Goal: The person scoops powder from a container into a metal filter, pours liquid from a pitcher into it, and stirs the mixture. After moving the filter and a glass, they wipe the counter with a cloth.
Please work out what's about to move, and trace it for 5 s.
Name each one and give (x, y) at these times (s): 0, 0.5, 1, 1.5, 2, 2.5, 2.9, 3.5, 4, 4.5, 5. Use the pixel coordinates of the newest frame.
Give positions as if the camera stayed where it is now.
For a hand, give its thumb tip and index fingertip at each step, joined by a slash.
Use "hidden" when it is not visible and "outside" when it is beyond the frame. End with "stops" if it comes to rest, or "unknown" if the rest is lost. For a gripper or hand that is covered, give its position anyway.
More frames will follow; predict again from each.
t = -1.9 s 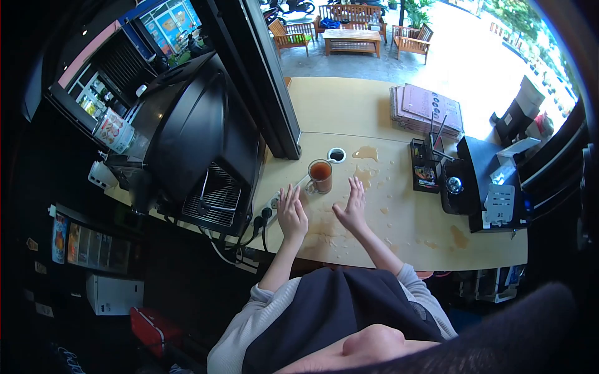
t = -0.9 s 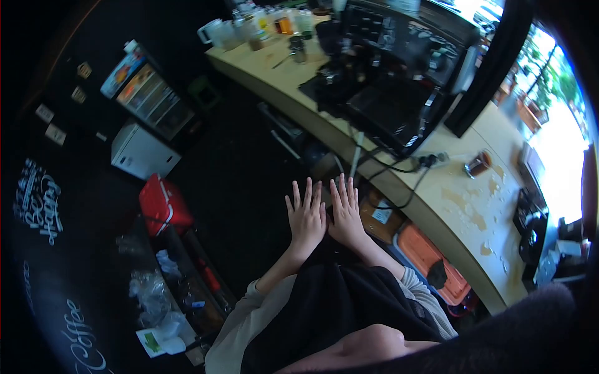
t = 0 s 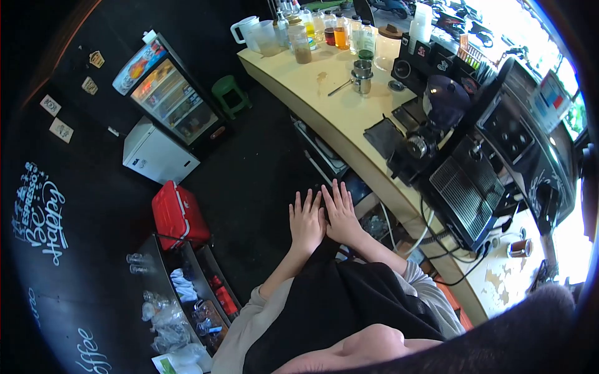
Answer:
dark gray cloth: (384, 137) (384, 137) (384, 137) (375, 145) (349, 270) (348, 352) (415, 369) (466, 364) (504, 369) (513, 367) (514, 359)
left hand: (322, 208)/(318, 191) (339, 154)/(340, 140) (351, 133)/(358, 123) (356, 148)/(367, 138) (371, 255)/(372, 252) (378, 350)/(375, 342) (432, 365)/(428, 358) (483, 359)/(479, 355) (513, 359)/(514, 356) (513, 350)/(518, 347) (515, 342)/(520, 338)
right hand: (325, 213)/(325, 184) (341, 161)/(349, 137) (371, 139)/(383, 131) (368, 151)/(371, 151) (377, 269)/(372, 260) (367, 360)/(371, 344) (424, 370)/(426, 362) (470, 365)/(473, 355) (505, 373)/(507, 364) (509, 367)/(515, 369) (514, 355)/(518, 354)

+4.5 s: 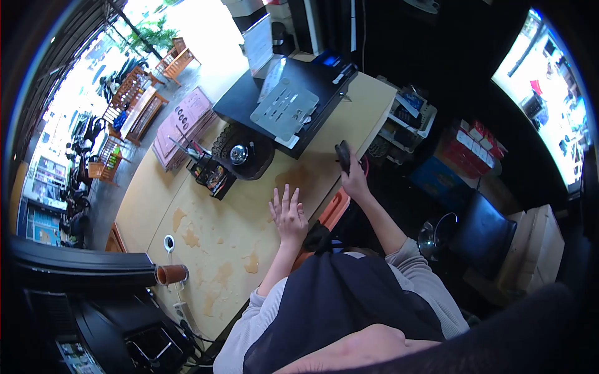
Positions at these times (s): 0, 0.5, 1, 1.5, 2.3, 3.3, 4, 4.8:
dark gray cloth: (343, 156) (331, 158) (330, 162) (334, 155) (321, 172) (323, 168) (318, 174) (332, 169)
left hand: (299, 202)/(297, 187) (287, 204)/(281, 190) unknown
right hand: (344, 167)/(351, 144) (323, 166)/(322, 150) (322, 170)/(317, 157) (324, 163)/(318, 152) (317, 181)/(310, 175) (315, 183)/(307, 166) (309, 184)/(301, 175) (322, 180)/(316, 176)

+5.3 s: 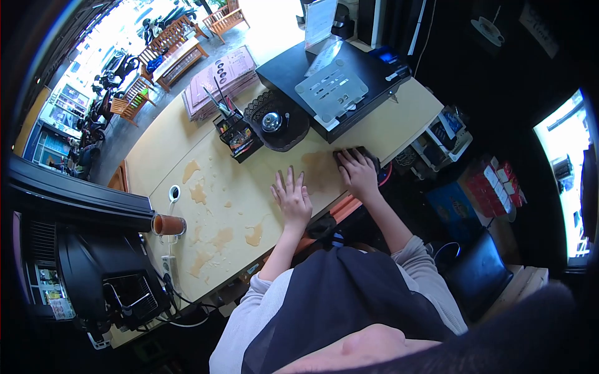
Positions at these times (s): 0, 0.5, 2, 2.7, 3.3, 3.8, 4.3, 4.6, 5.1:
dark gray cloth: (357, 161) (355, 168) (350, 173) (352, 167) (351, 156) (344, 165) (334, 162) (339, 162) (334, 163)
right hand: (338, 167)/(339, 154) (344, 182)/(339, 164) (341, 184)/(335, 177) (342, 175)/(340, 158) (340, 173)/(332, 153) (330, 177)/(326, 155) (320, 169)/(319, 148) (326, 169)/(324, 148) (320, 171)/(318, 150)

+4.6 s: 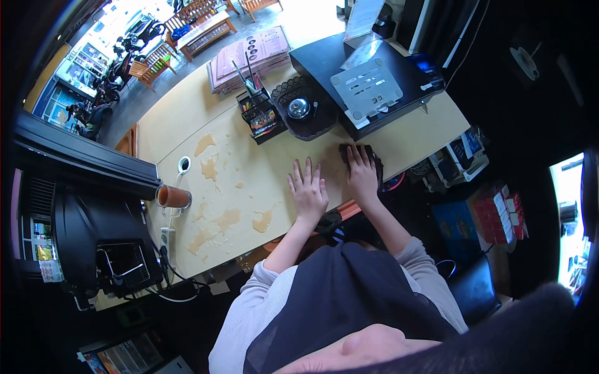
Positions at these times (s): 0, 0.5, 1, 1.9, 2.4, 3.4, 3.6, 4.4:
dark gray cloth: (361, 162) (356, 162) (343, 166) (350, 152) (332, 159) (332, 176) (363, 173) (317, 160)
left hand: (321, 178)/(318, 162) (322, 179)/(319, 164) (311, 183)/(309, 166) (308, 185)/(307, 168) unknown
right hand: (347, 166)/(349, 145) (341, 167)/(343, 145) (329, 184)/(327, 160) (339, 156)/(341, 140) (326, 165)/(323, 152) (325, 186)/(318, 172) (357, 182)/(353, 169) (310, 166)/(306, 154)

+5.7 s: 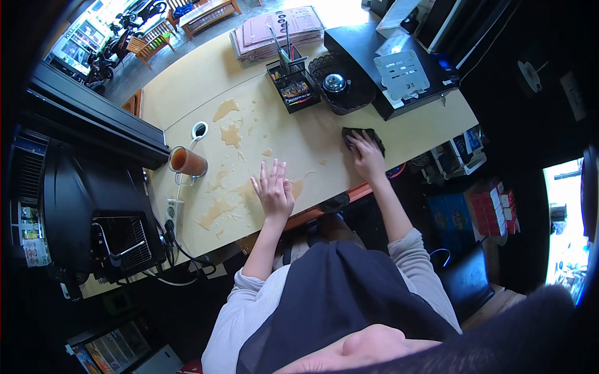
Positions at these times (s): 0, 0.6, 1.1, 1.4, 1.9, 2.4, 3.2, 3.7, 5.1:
dark gray cloth: (363, 142) (342, 142) (339, 134) (328, 153) (325, 166) (324, 166) (294, 148) (318, 145) (340, 161)
left hand: (286, 177)/(284, 160) (276, 183)/(274, 167) (278, 183)/(274, 168) unknown
right hand: (351, 147)/(347, 137) (335, 148)/(329, 140) (326, 136)/(326, 120) (326, 157)/(317, 150) (326, 175)/(315, 170) (324, 177)/(312, 170) (294, 160)/(281, 152) (311, 155)/(301, 141) (327, 175)/(319, 157)

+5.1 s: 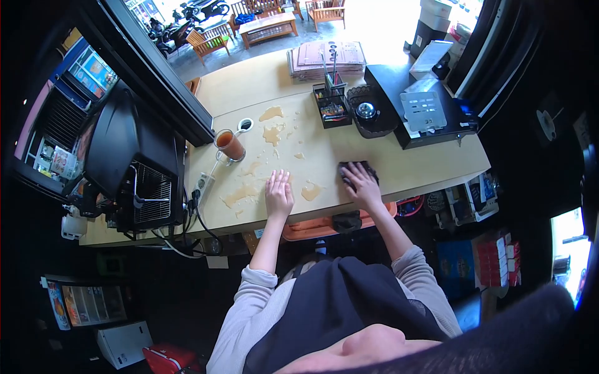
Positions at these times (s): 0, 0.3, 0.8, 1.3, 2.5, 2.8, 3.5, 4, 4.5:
dark gray cloth: (358, 174) (353, 177) (343, 178) (340, 178) (334, 185) (327, 178) (334, 183) (329, 189) (315, 199)
right hand: (344, 183)/(341, 166) (338, 183)/(338, 166) (330, 182)/(332, 165) (327, 179)/(330, 165) (324, 190)/(321, 177) (318, 182)/(315, 169) (325, 187)/(322, 177) (320, 194)/(315, 183) (306, 206)/(299, 195)

